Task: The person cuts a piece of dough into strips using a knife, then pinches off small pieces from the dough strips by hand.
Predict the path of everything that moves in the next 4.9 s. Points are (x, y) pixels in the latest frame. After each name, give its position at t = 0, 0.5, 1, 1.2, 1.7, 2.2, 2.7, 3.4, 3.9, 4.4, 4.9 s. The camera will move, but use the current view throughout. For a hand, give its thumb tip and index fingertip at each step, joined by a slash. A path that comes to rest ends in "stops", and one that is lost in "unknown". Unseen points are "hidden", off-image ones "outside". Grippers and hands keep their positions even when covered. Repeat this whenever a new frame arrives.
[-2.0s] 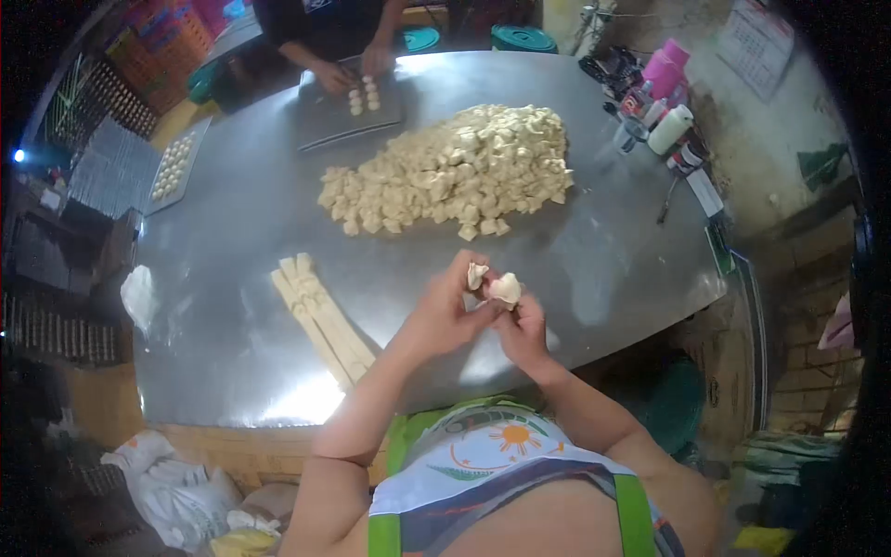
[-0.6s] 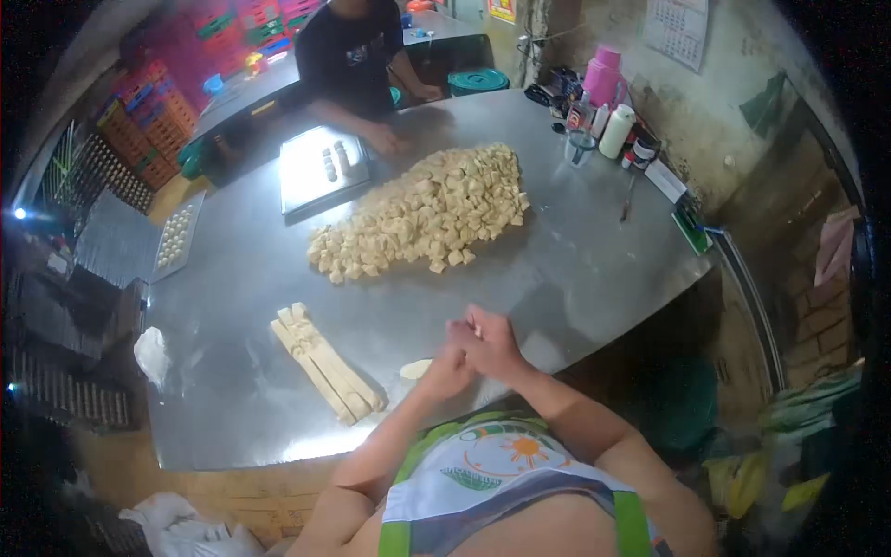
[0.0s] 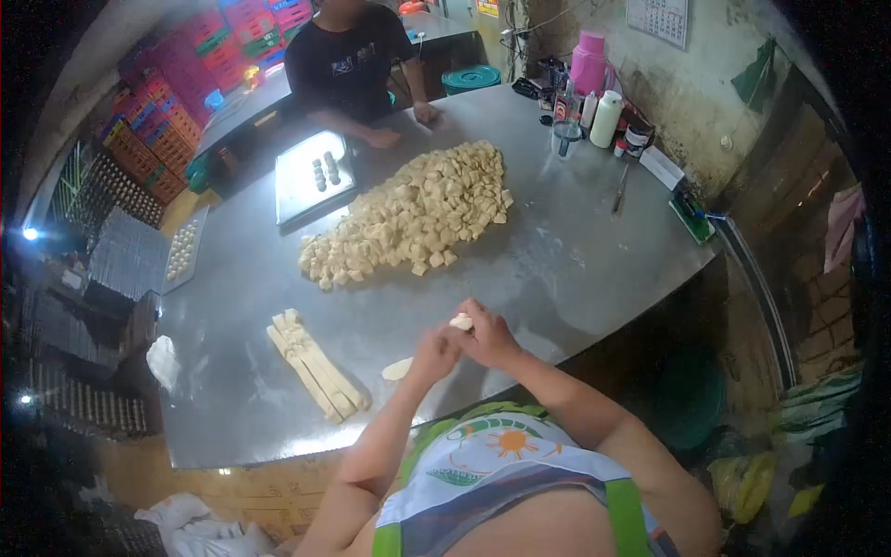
short dough strip: (402, 368) (441, 334) (437, 338) (392, 369) (433, 341) (427, 333) (426, 347) (432, 338) (445, 360) (434, 344) (420, 339)
left hand: (462, 343)/(463, 334) (445, 339)/(448, 313) (443, 340)/(439, 309) (446, 339)/(451, 321) (433, 342)/(437, 322) (417, 360)/(423, 316) (432, 363)/(440, 350) (445, 362)/(449, 343) (447, 357)/(446, 356) (436, 351)/(445, 343) (425, 347)/(435, 334)
right hand: (453, 329)/(460, 318) (435, 346)/(438, 327) (434, 351)/(437, 328) (432, 337)/(439, 320) (430, 354)/(432, 333) (422, 351)/(429, 330) (454, 331)/(465, 320) (453, 334)/(457, 311) (450, 326)/(465, 316) (430, 333)/(435, 319) (415, 347)/(416, 328)

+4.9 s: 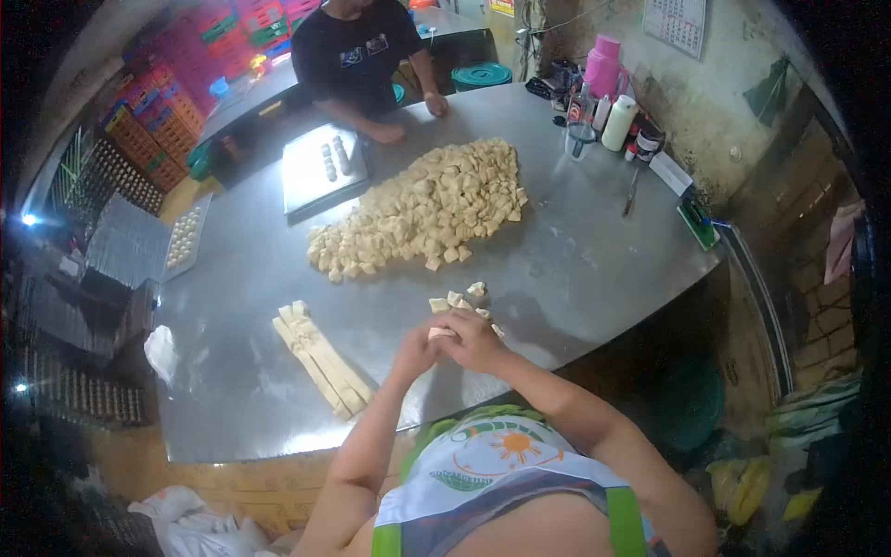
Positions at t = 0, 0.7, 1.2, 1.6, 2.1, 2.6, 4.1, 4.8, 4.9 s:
short dough strip: (440, 334) (416, 345) (446, 318) (437, 331) (448, 334) (465, 357) hidden hidden hidden
handful of small dough pieces: (458, 302) (458, 302) (458, 302) (458, 302) (458, 302) (458, 302) (448, 224) hidden hidden
left hand: (444, 343)/(454, 330) (383, 293)/(390, 301) (441, 336)/(447, 324) (438, 334)/(443, 306) (453, 343)/(462, 325) (468, 359)/(471, 353) (448, 265)/(447, 275) (331, 390)/(329, 374) (341, 393)/(336, 377)
right hand: (437, 343)/(437, 323) (435, 354)/(431, 320) (432, 332)/(439, 307) (446, 326)/(447, 307) (467, 321)/(474, 304) (464, 325)/(472, 310) (482, 262)/(492, 229) (298, 308)/(304, 298) (293, 313)/(300, 302)

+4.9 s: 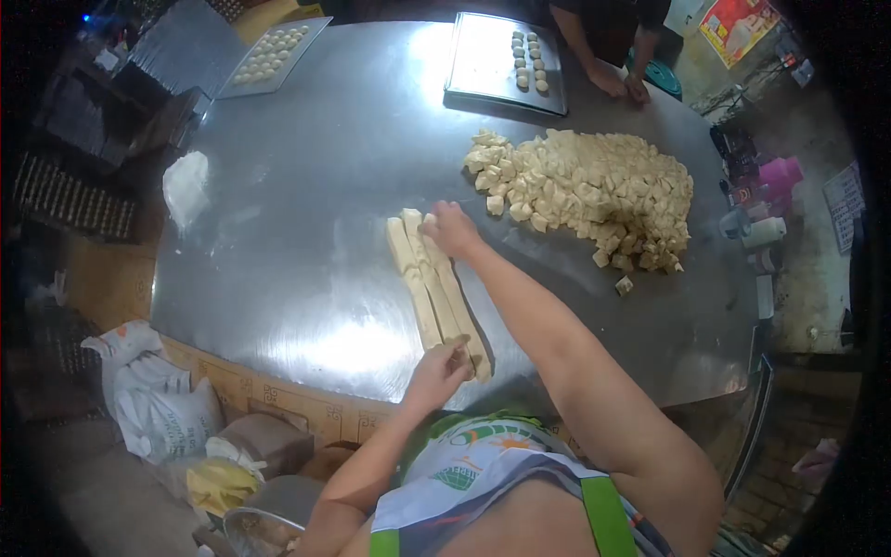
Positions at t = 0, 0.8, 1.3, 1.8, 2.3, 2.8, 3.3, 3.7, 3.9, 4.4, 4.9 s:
long dough strip: (454, 295) (598, 362) (575, 373) (570, 362) (555, 359) (566, 370) (537, 346) (547, 355) (538, 348) (550, 353) (533, 341)
left hand: (470, 368)/(466, 342) (546, 381)/(556, 362) (597, 422)/(623, 393) (637, 375)/(650, 361) (608, 389)/(625, 362) (609, 410)/(619, 404) (593, 371)/(594, 367) (602, 368)/(635, 346) (603, 365)/(603, 355) (615, 362)/(634, 342) (584, 369)/(623, 339)
right hand: (425, 225)/(436, 214) (657, 357)/(670, 364) (628, 403)/(622, 406) (648, 381)/(652, 370) (624, 363)/(635, 351) (607, 354)/(617, 348) (604, 358)/(611, 352) (609, 374)/(615, 359) (617, 361)/(621, 351) (611, 376)/(620, 354) (590, 365)/(609, 339)

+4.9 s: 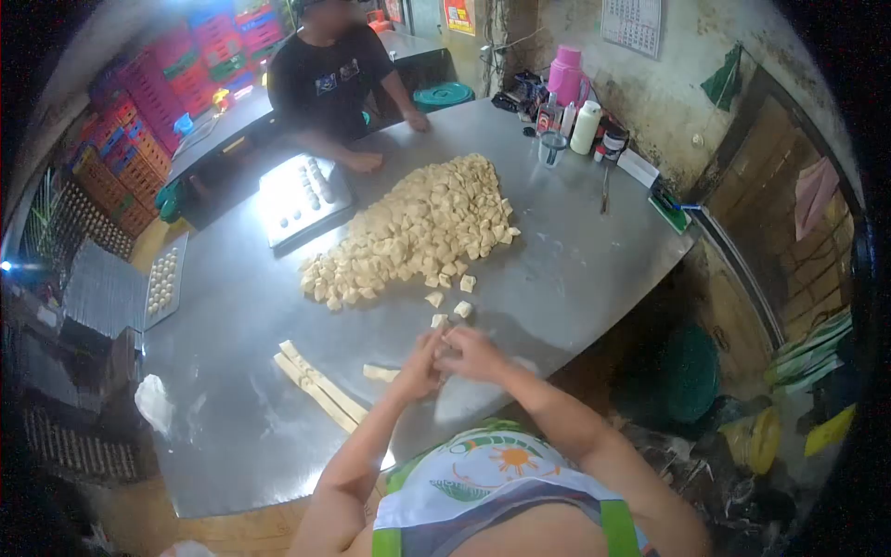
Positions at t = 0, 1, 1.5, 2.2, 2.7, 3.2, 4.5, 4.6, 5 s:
long dough strip: (388, 375) (393, 376) (379, 371) (455, 367) (438, 364) (437, 347) (449, 356) (445, 347) (433, 340)
left hand: (440, 368)/(443, 324) (441, 371)/(443, 364) (426, 354)/(432, 341) (447, 355)/(453, 344) (439, 350)/(436, 317) (435, 362)/(434, 316) (453, 344)/(452, 324) (449, 351)/(451, 336) (445, 366)/(446, 341)
right hand: (440, 361)/(442, 332) (442, 346)/(455, 332) (417, 352)/(425, 339) (445, 335)/(446, 333) (433, 350)/(435, 333) (443, 348)/(444, 328) (442, 371)/(441, 349) (440, 362)/(439, 340) (459, 341)/(466, 322)

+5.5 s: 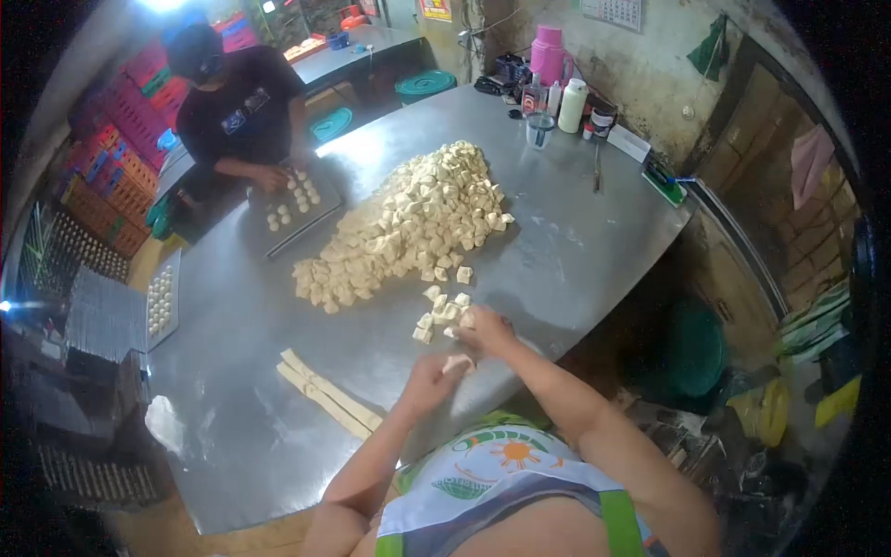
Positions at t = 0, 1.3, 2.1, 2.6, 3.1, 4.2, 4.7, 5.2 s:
long dough strip: (331, 393) (331, 393) (331, 393) (331, 393) (339, 363) (413, 383) (396, 381) (403, 381)
handful of small dough pieces: (441, 315) (441, 315) (399, 212) hidden hidden hidden hidden hidden
left hand: (458, 371)/(466, 363) (466, 362)/(464, 354) (392, 247)/(372, 229) (345, 402)/(345, 388) (320, 387)/(296, 368) (479, 375)/(470, 344) (454, 338)/(452, 327) (458, 345)/(456, 310)
right hand: (454, 333)/(469, 324) (458, 333)/(462, 311) (410, 212)/(418, 179) (310, 352)/(314, 343) (341, 350)/(345, 336) (436, 341)/(444, 340) (448, 341)/(446, 326) (455, 344)/(453, 326)

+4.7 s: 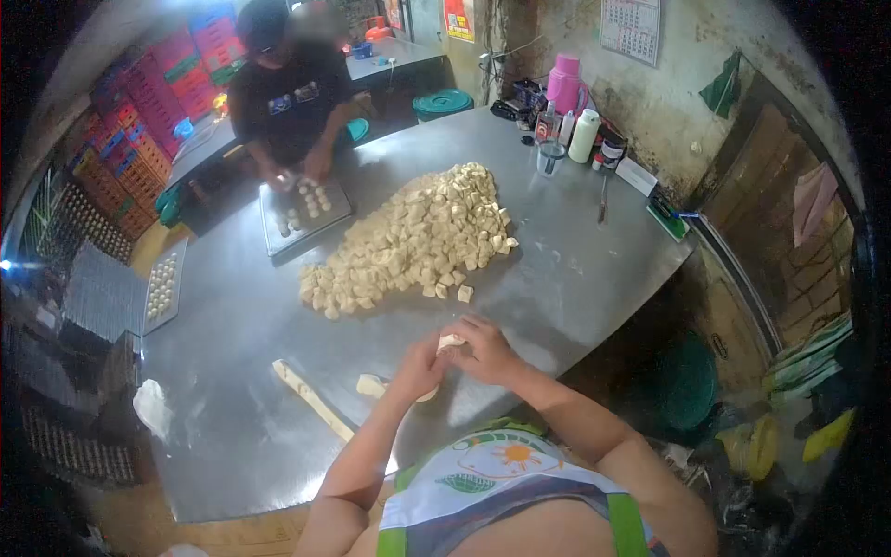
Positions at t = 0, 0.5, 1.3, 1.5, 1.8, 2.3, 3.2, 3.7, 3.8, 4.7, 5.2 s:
long dough strip: (390, 390) (397, 391) (394, 389) (399, 393) (391, 389) (392, 391) (390, 392) (382, 388) (387, 390) (372, 386) (391, 383)
left hand: (451, 353)/(450, 342) (454, 360)/(455, 326) (449, 358)/(446, 339) (457, 376)/(466, 366) (446, 354)/(452, 337) (449, 372)/(451, 358) (440, 369)/(446, 364) (429, 373)/(428, 336) (432, 372)/(437, 363) (417, 381)/(419, 357) (444, 367)/(449, 359)
right hand: (445, 355)/(444, 341) (450, 359)/(450, 342) (444, 357)/(444, 337) (468, 343)/(479, 336) (448, 367)/(444, 354) (451, 362)/(453, 344) (433, 354)/(442, 342) (429, 367)/(429, 350) (430, 359)/(436, 345) (431, 360)/(434, 339) (435, 364)/(440, 351)

